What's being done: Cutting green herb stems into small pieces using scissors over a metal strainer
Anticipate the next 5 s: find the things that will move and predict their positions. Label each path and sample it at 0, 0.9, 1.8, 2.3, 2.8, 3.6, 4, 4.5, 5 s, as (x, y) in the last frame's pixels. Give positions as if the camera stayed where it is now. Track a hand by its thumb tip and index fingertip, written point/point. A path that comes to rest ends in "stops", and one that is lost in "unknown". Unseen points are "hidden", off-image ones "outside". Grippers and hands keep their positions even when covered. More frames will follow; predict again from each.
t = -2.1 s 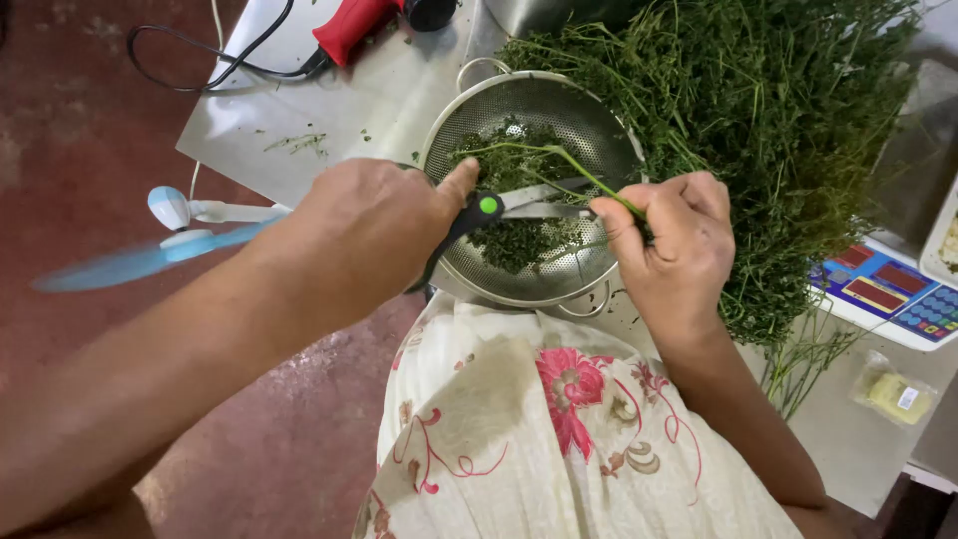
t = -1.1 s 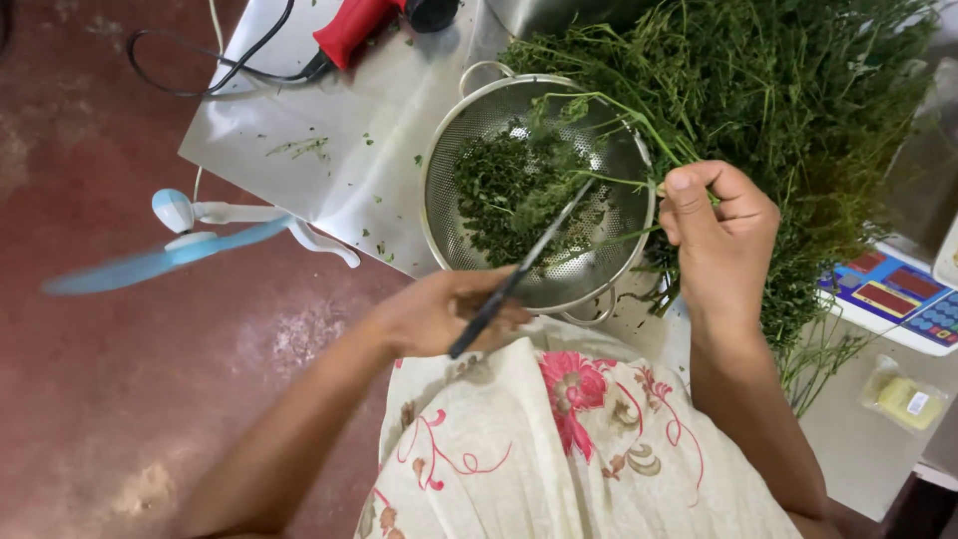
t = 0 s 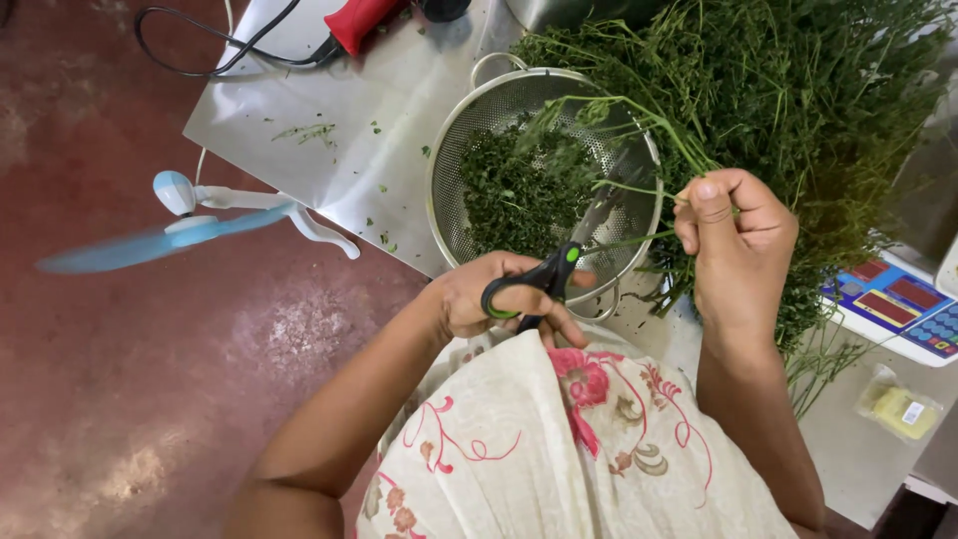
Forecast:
black and green scissors: (570, 256) (568, 218) (533, 226) (548, 207) (503, 239) (485, 181) (488, 176) (484, 230) (523, 205)
curved green herb stem: (665, 126) (659, 143) (662, 142) (657, 148) (658, 146) (607, 178) (604, 174) (643, 159) (641, 171)
left hand: (549, 307)/(588, 287) (541, 273)/(595, 253) (513, 281)/(572, 256) (535, 260)/(576, 243) (492, 304)/(502, 229) (420, 194)/(462, 128) (407, 191)/(466, 127) (457, 296)/(482, 212) (523, 271)/(561, 229)
right hand: (705, 176)/(686, 204) (693, 183)/(679, 214) (699, 183)/(682, 200) (696, 187)/(674, 207) (693, 183)/(678, 208) (648, 198)/(645, 221) (634, 192)/(636, 219) (682, 181)/(678, 207) (684, 192)/(680, 222)

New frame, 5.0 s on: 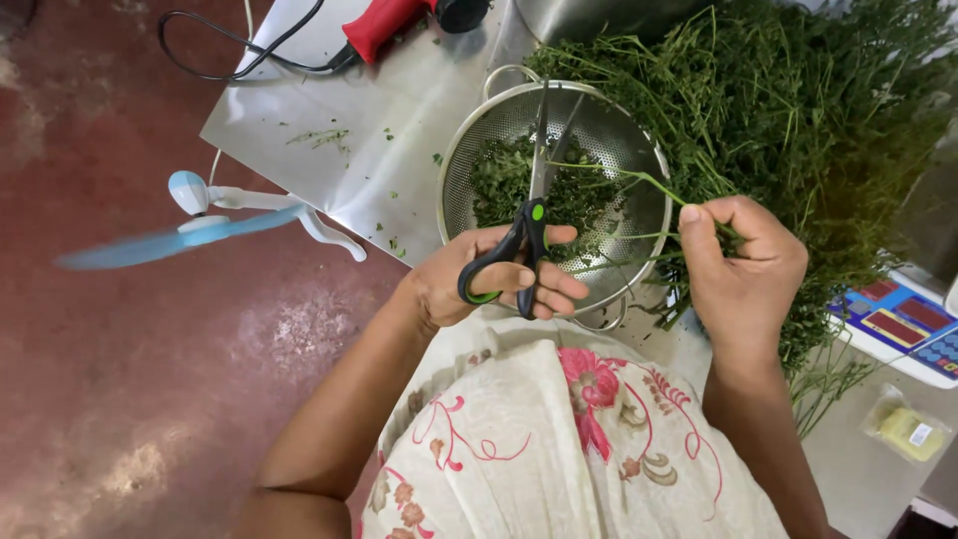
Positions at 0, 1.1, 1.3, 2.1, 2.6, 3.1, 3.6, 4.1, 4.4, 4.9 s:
black and green scissors: (536, 213) (553, 229) (560, 226) (539, 236) (530, 243) (518, 242) (520, 226) (529, 228) (532, 237) (513, 232)
branched leafy herb stem: hidden hidden hidden hidden hidden (708, 170) (779, 153) (690, 241) (693, 247) (636, 199)
left hand: (534, 278)/(573, 238) (556, 281)/(565, 252) (567, 275)/(567, 251) (553, 294)/(556, 254) (542, 301)/(541, 256) (531, 298)/(525, 249) (528, 281)/(523, 231) (535, 279)/(516, 230) (532, 285)/(521, 239) (530, 286)/(510, 234)
right hand: (696, 205)/(692, 234) outside outside (747, 278)/(752, 267) (817, 246)/(813, 239) (700, 181)/(706, 170) (817, 201)/(820, 190) (732, 252)/(724, 259) (737, 278)/(722, 267) (641, 225)/(640, 219)

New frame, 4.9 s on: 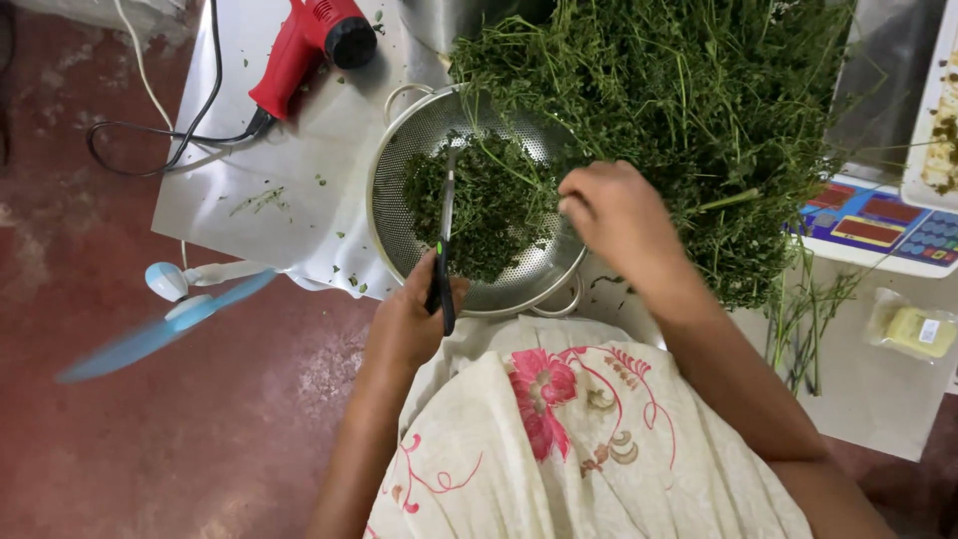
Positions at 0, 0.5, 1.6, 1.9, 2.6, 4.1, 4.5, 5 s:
black and green scissors: (443, 247) (419, 224) (382, 150) (392, 152) (313, 136) (444, 166) (445, 178) (407, 147)
branched leafy herb stem: (551, 183) (503, 226) (477, 234) (487, 231) (470, 168) (456, 206) stops
left hand: (471, 294)/(444, 248) (468, 267)/(443, 219) (409, 198)/(415, 156) (419, 211)/(423, 149) (353, 180)/(338, 108) (463, 220)/(452, 175) (470, 232)/(448, 185) (417, 199)/(390, 133)
right hand: (563, 206)/(561, 201) (509, 255)/(504, 225) (522, 215)/(519, 207) (538, 232)/(533, 211) (511, 190)/(499, 174) (473, 214)/(459, 201) (467, 222)/(461, 179) (476, 235)/(484, 202)

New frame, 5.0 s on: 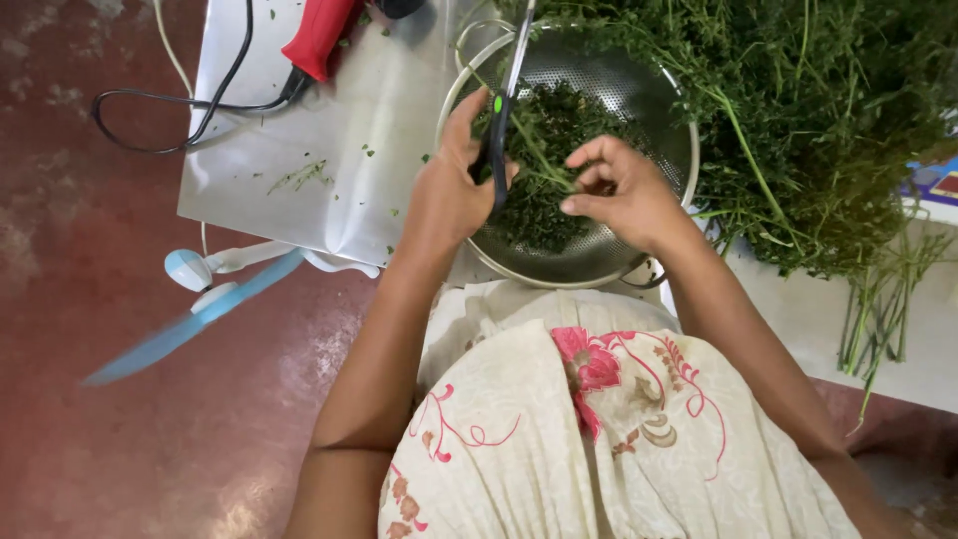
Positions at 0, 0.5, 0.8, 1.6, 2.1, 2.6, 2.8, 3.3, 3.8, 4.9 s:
black and green scissors: (501, 105) (516, 90) (500, 105) (583, 103) (502, 143) (541, 233) (552, 211) (567, 193) (569, 206) (562, 200)
branched leafy herb stem: (554, 174) (566, 183) (575, 164) (589, 140) (637, 95) (588, 44) (571, 45) (579, 76) (660, 83) (590, 104)
left hand: (511, 167)/(482, 89) (552, 145)/(509, 79) (543, 169)/(480, 96) (596, 178)/(558, 79) (535, 218)/(514, 147) (536, 308)/(578, 246) (550, 281)/(589, 222) (577, 258)/(598, 217) (562, 273)/(611, 227) (566, 253)/(592, 230)
right hand: (564, 206)/(572, 168) (580, 181)/(568, 182) (582, 176)/(565, 183) (603, 179)/(606, 173) (648, 142)/(639, 145) (609, 99)/(604, 82) (595, 109)/(589, 94) (607, 132)/(608, 120) (688, 134)/(681, 130) (618, 139)/(615, 117)

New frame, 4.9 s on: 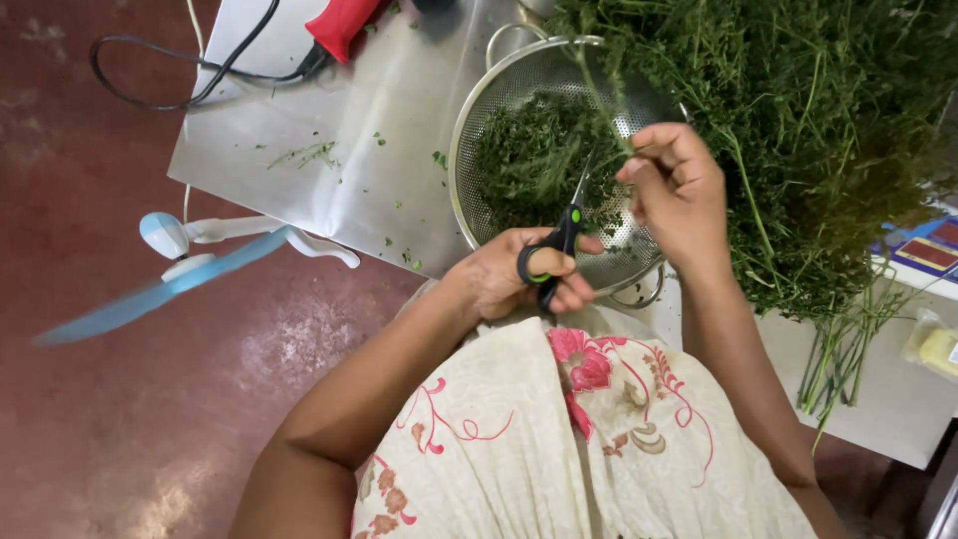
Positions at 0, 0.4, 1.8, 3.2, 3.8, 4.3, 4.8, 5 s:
black and green scissors: (573, 216) (537, 237) (537, 131) (539, 138) (523, 111) (513, 81) (496, 91) (482, 75)
branched leafy herb stem: (614, 127) (614, 132) (575, 230) (600, 181) (599, 177) (581, 226) (642, 218) (652, 185)
left hand: (572, 268)/(598, 249) (518, 289)/(563, 262) (572, 207)/(554, 157) (566, 205)/(549, 166) (564, 185)/(548, 139) (556, 171)/(548, 106) (546, 189)/(533, 115) (528, 156)/(510, 102)
right hand: (635, 164)/(636, 143) (646, 181)/(633, 161) (617, 335)/(604, 324) (602, 239)/(623, 235) (624, 218)/(640, 203) (605, 237)/(607, 243) (681, 196)/(665, 216) (653, 223)/(659, 212)

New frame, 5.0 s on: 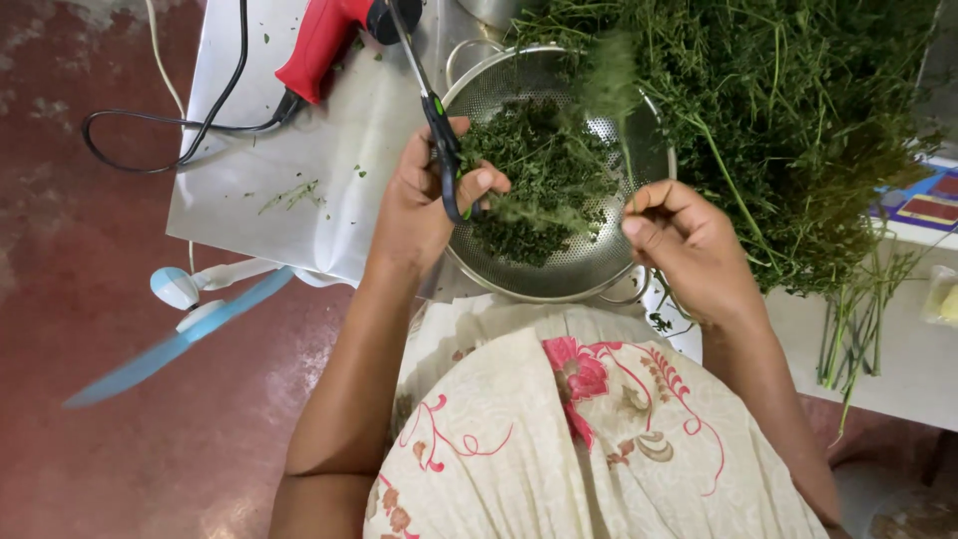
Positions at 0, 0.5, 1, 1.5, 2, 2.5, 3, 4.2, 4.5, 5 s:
black and green scissors: (434, 106) (497, 231) (526, 249) (556, 230) (513, 241) (525, 244) (541, 214) (530, 242) (517, 220) (562, 209)
branched leafy herb stem: (617, 187) (628, 147) (577, 162) (563, 151) (604, 148) (621, 146) (579, 183) hidden hidden hidden
left hand: (489, 176)/(466, 126) (503, 306)/(501, 226) (514, 315)/(538, 266) (549, 288)/(573, 255) (509, 303)/(538, 255) (514, 305)/(545, 259) (531, 280)/(554, 230) (540, 303)/(538, 256) (528, 282)/(527, 235) (568, 280)/(570, 223)
right hand: (626, 223)/(632, 211) (637, 179)/(645, 174) (604, 178)/(619, 171) (583, 204)/(596, 197) (639, 192)/(643, 182) (656, 192)/(664, 183) (627, 222)/(630, 213) outside outside (938, 339)/(930, 348)

